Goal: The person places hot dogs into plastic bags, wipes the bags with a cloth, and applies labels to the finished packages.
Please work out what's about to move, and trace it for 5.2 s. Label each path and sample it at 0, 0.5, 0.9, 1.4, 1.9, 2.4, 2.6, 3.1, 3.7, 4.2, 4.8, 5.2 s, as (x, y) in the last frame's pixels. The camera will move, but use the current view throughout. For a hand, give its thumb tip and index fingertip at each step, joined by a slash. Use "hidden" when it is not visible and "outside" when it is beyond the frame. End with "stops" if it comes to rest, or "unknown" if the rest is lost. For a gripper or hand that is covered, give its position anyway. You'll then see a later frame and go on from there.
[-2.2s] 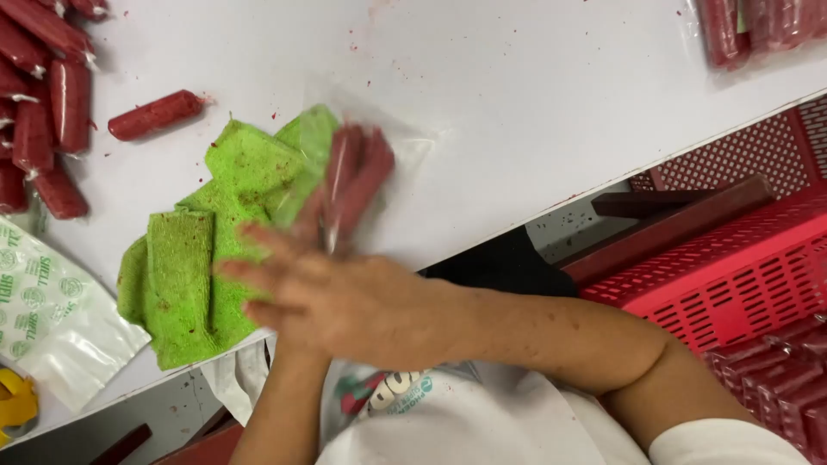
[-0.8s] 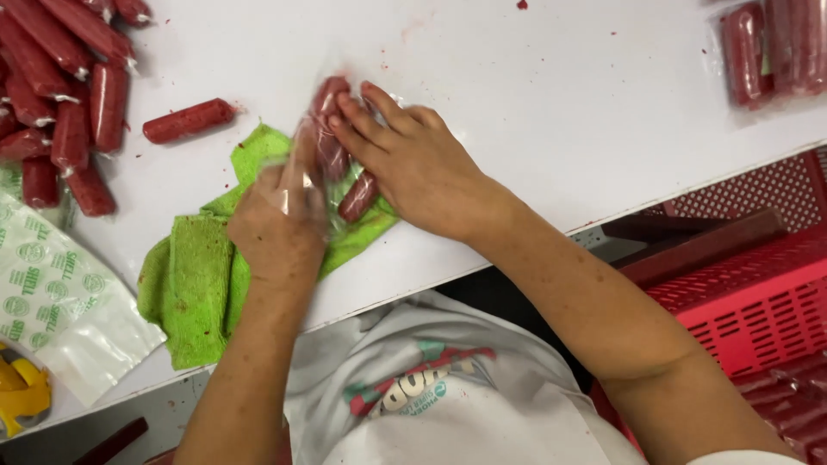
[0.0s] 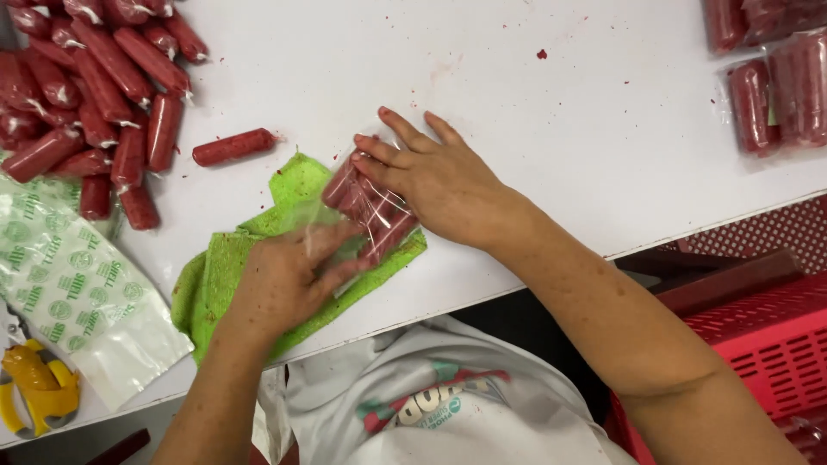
clear plastic bag of hot dogs: (368, 213) (363, 207) (353, 228) (360, 232) (384, 212) (378, 197) (395, 190) (336, 214) (369, 213) (387, 203) (353, 238) (349, 241)
red hot dog: (234, 146) (234, 146) (230, 148) (304, 291) (387, 214) hidden hidden hidden hidden hidden hidden hidden
left hand: (363, 267)/(358, 227) (386, 262)/(380, 239) (222, 182)/(215, 129) (306, 314)/(293, 293) (366, 262)/(361, 234) (330, 240)/(308, 231) (326, 202)/(317, 210) (368, 308)/(353, 312) (357, 228)/(358, 222) (399, 214)/(376, 216) (361, 294)/(268, 233) (231, 228)/(203, 174)
right hand: (404, 189)/(357, 161) (397, 184)/(379, 154) (400, 180)/(378, 147) (402, 177)/(386, 136) (442, 126)/(403, 96) (423, 170)/(408, 30) (339, 256)/(290, 218) (315, 241)/(308, 240) (434, 279)/(413, 283) (388, 303)/(380, 293) (368, 235)/(352, 169) (378, 254)/(363, 187)

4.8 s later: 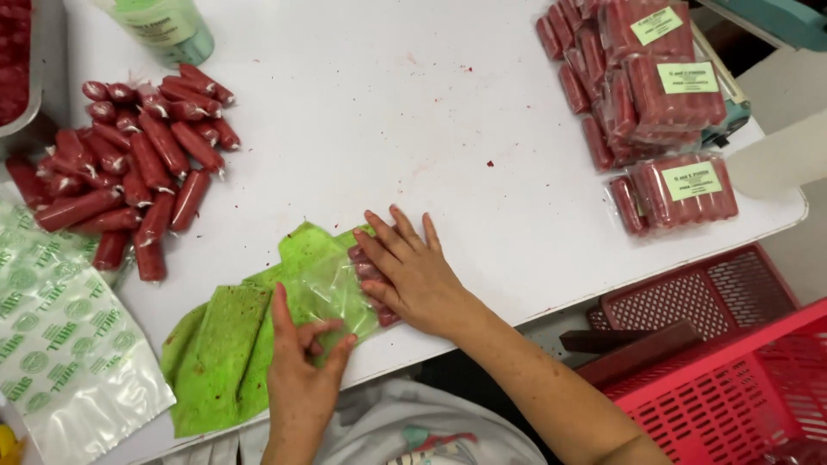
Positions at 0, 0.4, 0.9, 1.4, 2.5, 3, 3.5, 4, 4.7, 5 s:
clear plastic bag of hot dogs: (362, 278) (363, 280) (387, 242) (387, 255) (380, 255) (379, 256) (379, 259) (379, 271) (393, 287) (393, 287)
teal paper label: hidden hidden hidden hidden hidden hidden hidden hidden (456, 220) (463, 278)
left hand: (354, 339)/(274, 285) (257, 270)/(242, 227) unknown
right hand: (365, 285)/(357, 231) (373, 300)/(365, 245) (392, 274)/(376, 268) (391, 282)/(380, 274) (390, 275)/(379, 267) (390, 276)/(377, 268) (388, 276)/(379, 268) (390, 283)/(378, 275) (494, 276)/(501, 239) (476, 288)/(514, 239)

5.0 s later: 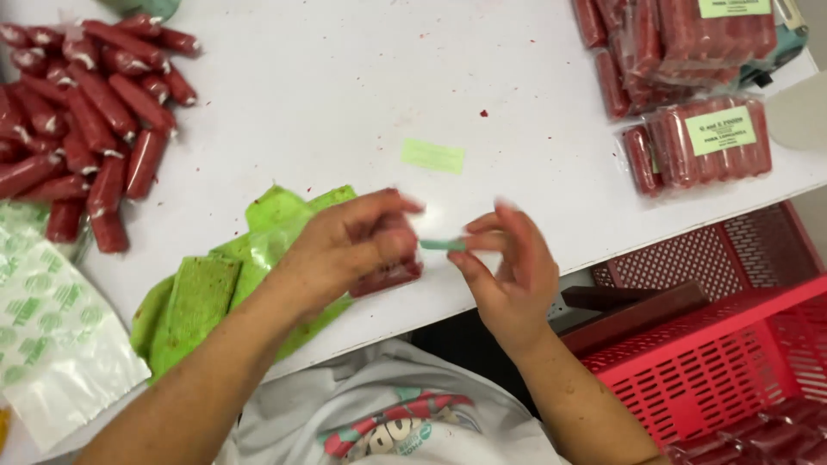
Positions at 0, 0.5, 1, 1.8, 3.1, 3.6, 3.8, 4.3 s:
clear plastic bag of hot dogs: (381, 271) (381, 271) (353, 244) (359, 249) (359, 245) (358, 259) (363, 253) (377, 246)
teal paper label: (441, 244) (354, 328) (227, 286) (312, 270) (348, 238) (351, 246) (365, 237) hidden
left hand: (410, 248)/(424, 223) (391, 310)/(383, 295) (263, 282)/(250, 272) (343, 271)/(331, 270) (370, 244)/(343, 261) (319, 324)/(310, 310) (303, 319)/(298, 319) (308, 270)/(310, 271)
right hand: (456, 254)/(498, 200) (404, 334)/(432, 230) (376, 298)/(352, 191) (382, 306)/(350, 196) (376, 294)/(345, 208) (296, 221)/(290, 219) (304, 227)/(302, 223) (410, 241)/(405, 208)

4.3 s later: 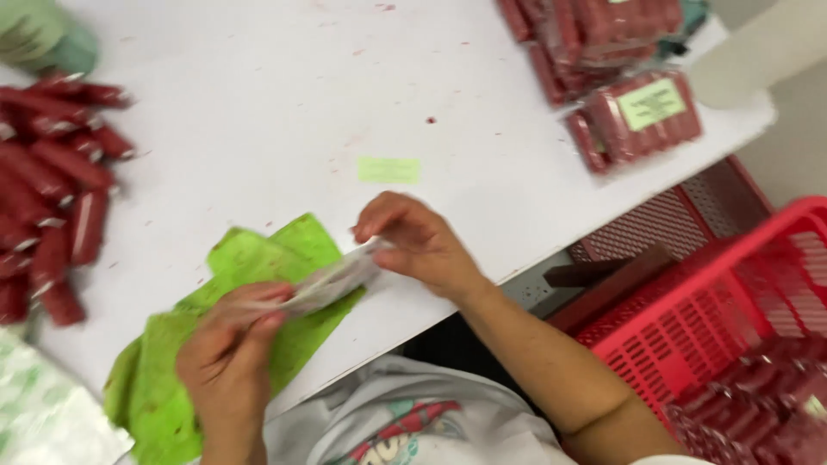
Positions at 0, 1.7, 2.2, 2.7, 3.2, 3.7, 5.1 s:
clear plastic bag of hot dogs: (333, 280) (673, 105) (658, 114) (634, 126) (596, 146) stops
green cloth: (213, 329) (213, 329) (229, 321) (238, 348) stops
teal paper label: hidden (681, 104) (665, 112) (641, 125) (596, 148) hidden hidden
clear plastic bag: hidden hidden hidden outside (283, 386) (371, 257) (422, 232)
left hand: (276, 309)/(278, 311) (320, 308)/(313, 274) (339, 287)/(337, 262) (65, 464)/outside outside/(218, 333) (341, 268)/(331, 267) (166, 202)/(171, 190)
right hand: (373, 265)/(363, 233) (719, 62)/outside (538, 74)/(565, 22) (478, 258)/(469, 237) (339, 364)/(355, 261) (376, 291)/(365, 238) (407, 299)/(403, 293)

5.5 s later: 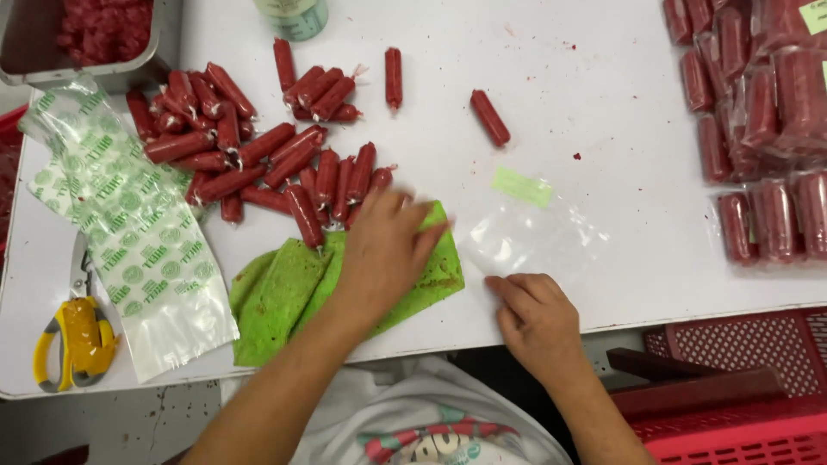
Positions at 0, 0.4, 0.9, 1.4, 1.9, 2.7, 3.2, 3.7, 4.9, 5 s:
clear plastic bag: (532, 243) (536, 251) (545, 237) (545, 243) (548, 249) (544, 242) (540, 265) (532, 284) (322, 300) (322, 300)
red hot dog: (382, 181) (411, 265) (411, 265) (411, 265) (411, 265) (411, 265) (411, 265) (423, 258) (412, 366) (408, 350)
red hot dog: (490, 118) (491, 106) (421, 274) (421, 274) (421, 274) (421, 274) (421, 274) (433, 262) (441, 371) (439, 359)
red hot dog: (393, 78) (393, 78) (393, 78) (409, 152) (406, 242) (398, 262) (398, 262) (415, 246) (429, 339) (421, 325)
left hand: (450, 224)/(435, 206) (483, 124)/(494, 110) (386, 175)/(380, 170) (393, 160)/(393, 116) (432, 265)/(427, 176) (355, 173)/(360, 140) (369, 237)/(373, 197) (423, 295)/(437, 255) (361, 406)/(428, 329) (383, 376)/(427, 310)
right hand: (498, 303)/(492, 285) (528, 304)/(501, 287) (509, 310)/(488, 291) (515, 307)/(496, 292) (508, 305)/(494, 294) (513, 307)/(493, 295) (511, 309)/(490, 293) (509, 315)/(484, 296) (436, 278)/(419, 296) (408, 311)/(394, 289)

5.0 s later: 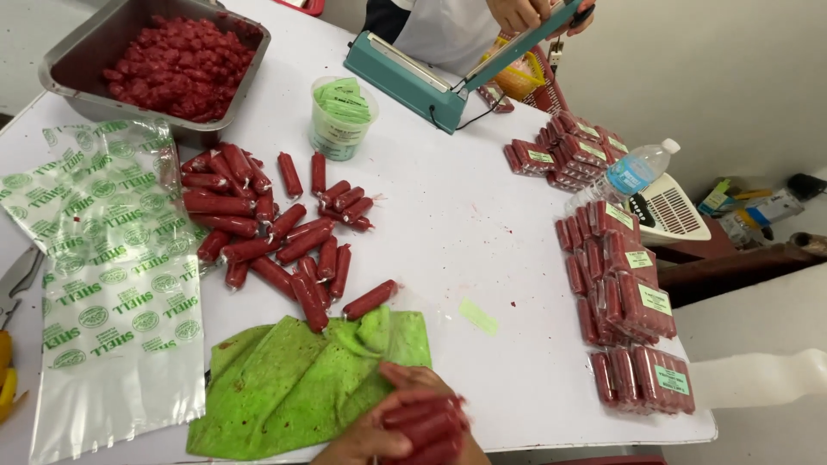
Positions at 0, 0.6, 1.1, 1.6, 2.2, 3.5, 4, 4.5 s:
clear plastic bag: (463, 351) (463, 351) (457, 350) (382, 347) (382, 339) (389, 345) (394, 349) (393, 355)
red hot dog: (424, 429) (386, 392) (404, 390) (393, 347) (389, 344) (391, 350) (387, 369) (391, 372)
red hot dog: (433, 447) (390, 402) (409, 404) (405, 357) (400, 357) (392, 379) (389, 392) (392, 396)
red hot dog: (419, 413) (379, 377) (398, 378) (383, 331) (377, 336) (383, 329) (380, 330) (380, 336)
left hand: (404, 452)/(437, 396) (407, 409)/(393, 366) (403, 429)/(402, 352) (366, 388)/(386, 324) (399, 378)/(395, 352) (372, 369)/(384, 339) (330, 383)/(340, 372) (340, 261)/(310, 254)
right hand: (392, 403)/(378, 381) (433, 420)/(403, 362) (416, 413)/(404, 353) (358, 426)/(324, 414) (413, 356)/(416, 331) (403, 357)/(407, 326) (407, 364)/(411, 325) (408, 365)/(417, 321)

